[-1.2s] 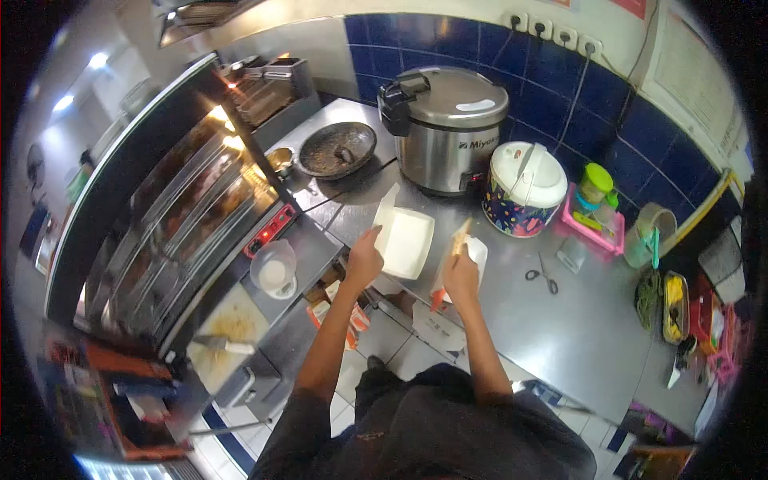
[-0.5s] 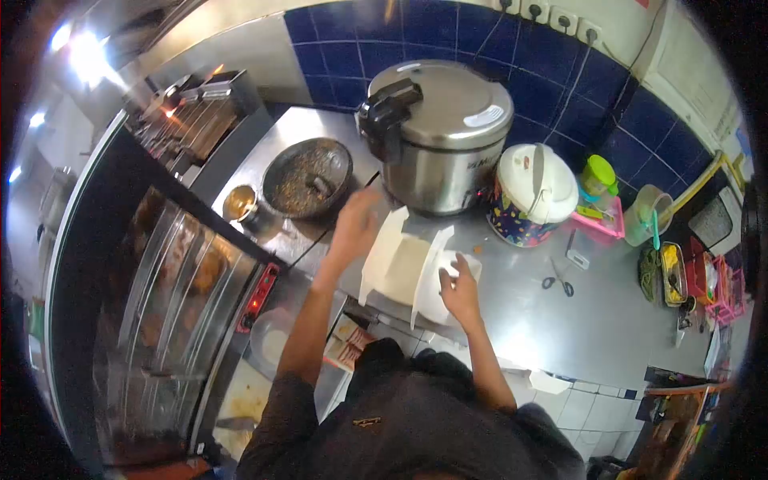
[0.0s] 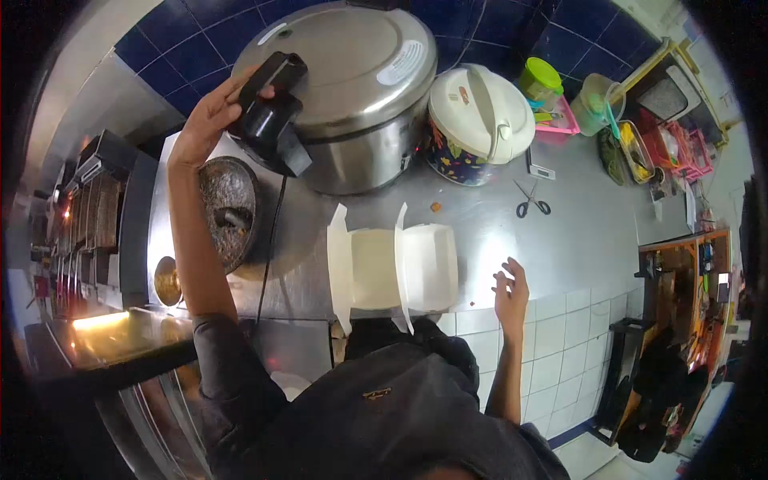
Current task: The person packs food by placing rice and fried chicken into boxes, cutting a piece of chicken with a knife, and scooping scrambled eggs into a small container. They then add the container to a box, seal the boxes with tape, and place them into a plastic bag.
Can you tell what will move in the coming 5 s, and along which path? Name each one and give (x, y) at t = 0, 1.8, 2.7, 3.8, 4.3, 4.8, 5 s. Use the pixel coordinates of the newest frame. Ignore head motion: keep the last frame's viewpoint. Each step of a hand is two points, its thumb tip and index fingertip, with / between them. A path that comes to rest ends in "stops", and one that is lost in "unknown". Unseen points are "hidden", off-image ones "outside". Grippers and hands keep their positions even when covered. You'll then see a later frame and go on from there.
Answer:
steel rice cooker lid: (340, 66) hidden (317, 9) hidden hidden (319, 77) (321, 98)
paper-wrapped rice portion: hidden (430, 154) (499, 234) (433, 264) stops
paper-wrapped rice portion: hidden hidden hidden (336, 58) (336, 118) (342, 240) (353, 264)
left hand: (249, 104)/(263, 63) outside outside unknown
right hand: (501, 271)/(510, 255) (459, 127)/(419, 123) (486, 255)/(511, 226) unknown

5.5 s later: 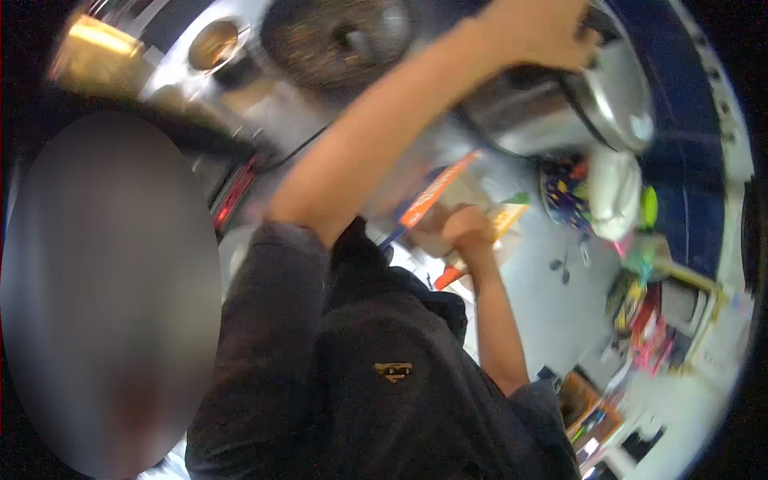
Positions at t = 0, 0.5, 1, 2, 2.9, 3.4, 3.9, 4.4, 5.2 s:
paper-wrapped rice portion: (443, 211) (430, 221) stops
sliding glass door of food warmer: hidden (101, 412) (101, 412) (101, 412) (101, 412) (101, 412) (101, 412) (106, 376) (109, 385)
metal tray of fried chicken: hidden hidden (123, 284) (123, 284) (123, 284) (123, 284) (123, 284) (123, 284) (144, 283)
left hand: (587, 32)/outside (281, 345)/(269, 338) (201, 389)/(196, 390) (245, 398)/(243, 397) (196, 389)/(194, 389) (265, 394)/(257, 392) (197, 388)/(184, 376) (142, 391)/(133, 388) (180, 363)/(176, 356)
right hand: (449, 217)/(455, 218) (322, 326)/(318, 324) (221, 385)/(225, 383) (204, 359)/(199, 365) (230, 388)/(203, 377) (213, 365)/(190, 337) (233, 317)/(201, 315) (210, 192)/(214, 178) (201, 300)/(211, 302)

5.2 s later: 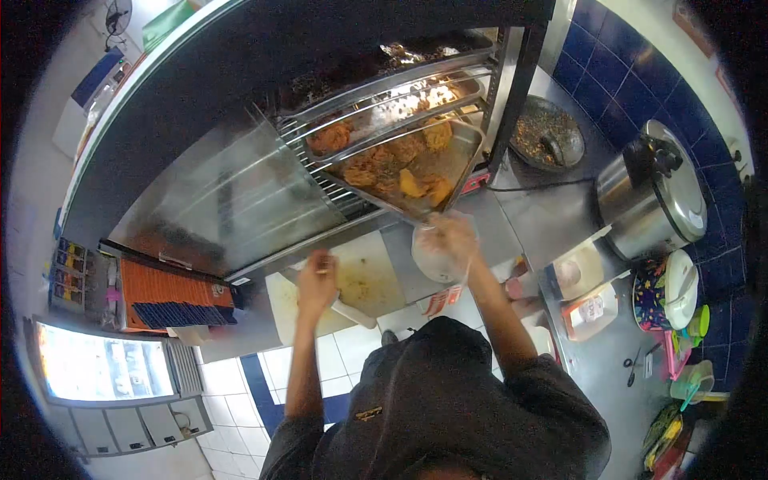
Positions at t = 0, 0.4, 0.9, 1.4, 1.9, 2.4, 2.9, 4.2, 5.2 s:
metal tray of fried chicken: (406, 166) (400, 191) (397, 202) (417, 199) (422, 201) (420, 207) (417, 207) (395, 212) (425, 210)
fried chicken piece: (437, 133) (437, 133) (447, 189) (528, 216) (617, 301) (595, 314) (574, 326) hidden (579, 316)
fried chicken piece: hidden (396, 146) (396, 146) (396, 146) (396, 146) hidden hidden (408, 154) (630, 298)
left hand: (330, 257)/(324, 252) (376, 247)/(376, 253) (385, 265)/(385, 271) (386, 268)/(388, 267) (390, 268)/(394, 265) (386, 267)/(388, 272) (390, 265)/(395, 266) (398, 279)/(403, 278) (401, 283)/(402, 280)
right hand: (432, 211)/(428, 223) (426, 238)/(435, 233) (457, 190)/(447, 160) (528, 228)/(534, 209) (617, 292)/(623, 300) (577, 311)/(577, 313) (586, 304)/(591, 302) (407, 160)/(415, 136) (629, 292)/(630, 296)

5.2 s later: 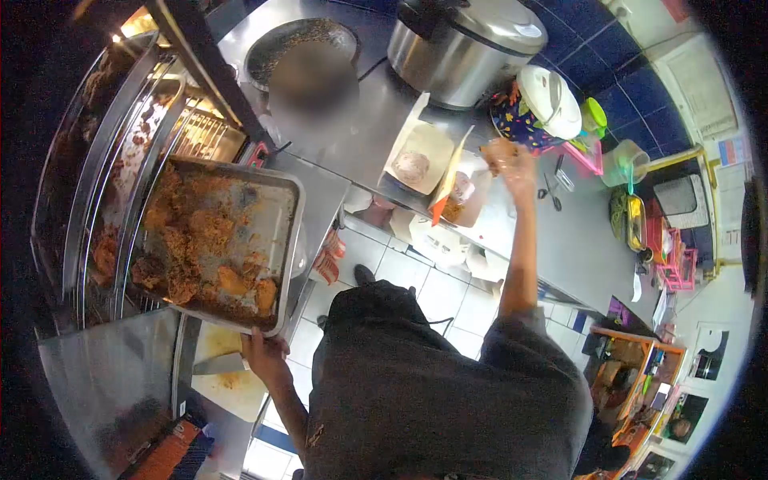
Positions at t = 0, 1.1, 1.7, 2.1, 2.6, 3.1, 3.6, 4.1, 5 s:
metal tray of fried chicken: (218, 242) (189, 234) (157, 215) (149, 236) stops
fried chicken piece: (496, 154) (462, 183) (462, 183) hidden hidden hidden hidden hidden hidden
large fried chicken piece: hidden hidden hidden hidden hidden hidden (89, 237) (231, 298) (243, 339)
white-handled kitchen knife: (228, 362) (228, 362) (228, 362) (228, 362) (228, 362) (228, 362) (227, 371) (260, 375) (248, 384)
left hand: (254, 326)/(256, 318) (220, 296)/(231, 295) (197, 178)/(209, 167) (264, 311)/(268, 306) unknown
right hand: (491, 147)/(496, 148) (298, 208)/(299, 191) (273, 208)/(269, 192) (61, 213)/(67, 188) unknown

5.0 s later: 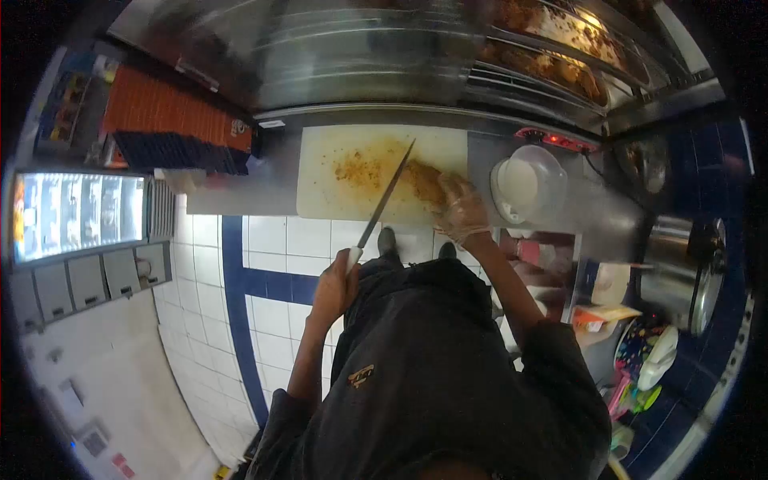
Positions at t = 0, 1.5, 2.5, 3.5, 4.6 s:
large fried chicken piece: (426, 184) (424, 180) (422, 180) (424, 178) (448, 160)
white-handled kitchen knife: (382, 206) (437, 174) (425, 175) (411, 166) (365, 189)
left hand: (356, 263)/(351, 250) (406, 207)/(397, 195) (395, 213)/(383, 201) (375, 193)/(367, 177) (340, 234)/(335, 234)
right hand: (436, 207)/(440, 177) (431, 208)/(449, 185) (441, 206)/(451, 192) (437, 197)/(455, 177) (441, 157)/(443, 150)

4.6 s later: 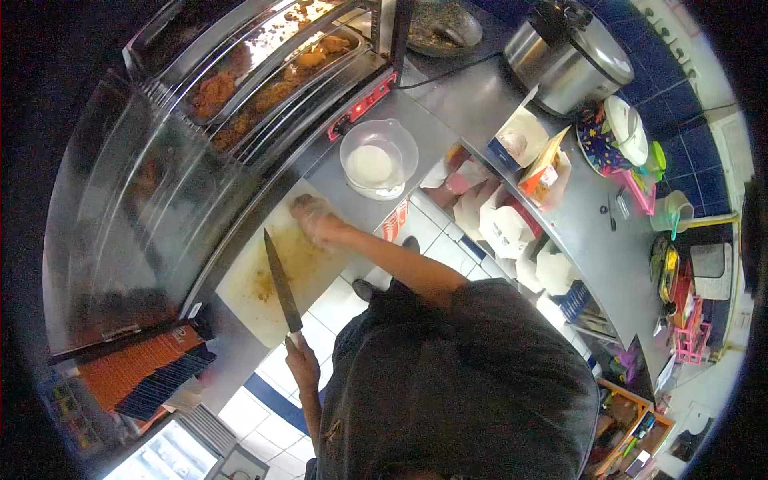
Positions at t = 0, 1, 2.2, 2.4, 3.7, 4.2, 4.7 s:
sliding glass door of food warmer: (144, 222) (144, 222) (144, 222) (144, 222) (179, 166) (283, 53) (394, 12)
large fried chicken piece: (307, 212) (523, 128) stops
white-handled kitchen knife: (283, 290) (322, 261) (267, 268) (280, 265) stops
left hand: (299, 334)/(299, 337) (326, 311)/(320, 315) (264, 327)/(254, 324) (277, 324)/(263, 319) (143, 295)/(125, 291) (218, 169)/(197, 157) (486, 89)/(483, 86)
right hand: (294, 222)/(294, 213) (564, 114)/(556, 108) (295, 258)/(288, 273) (285, 255)/(279, 261) (314, 141)/(311, 126) (575, 194)/(575, 190) (568, 190)/(568, 194)

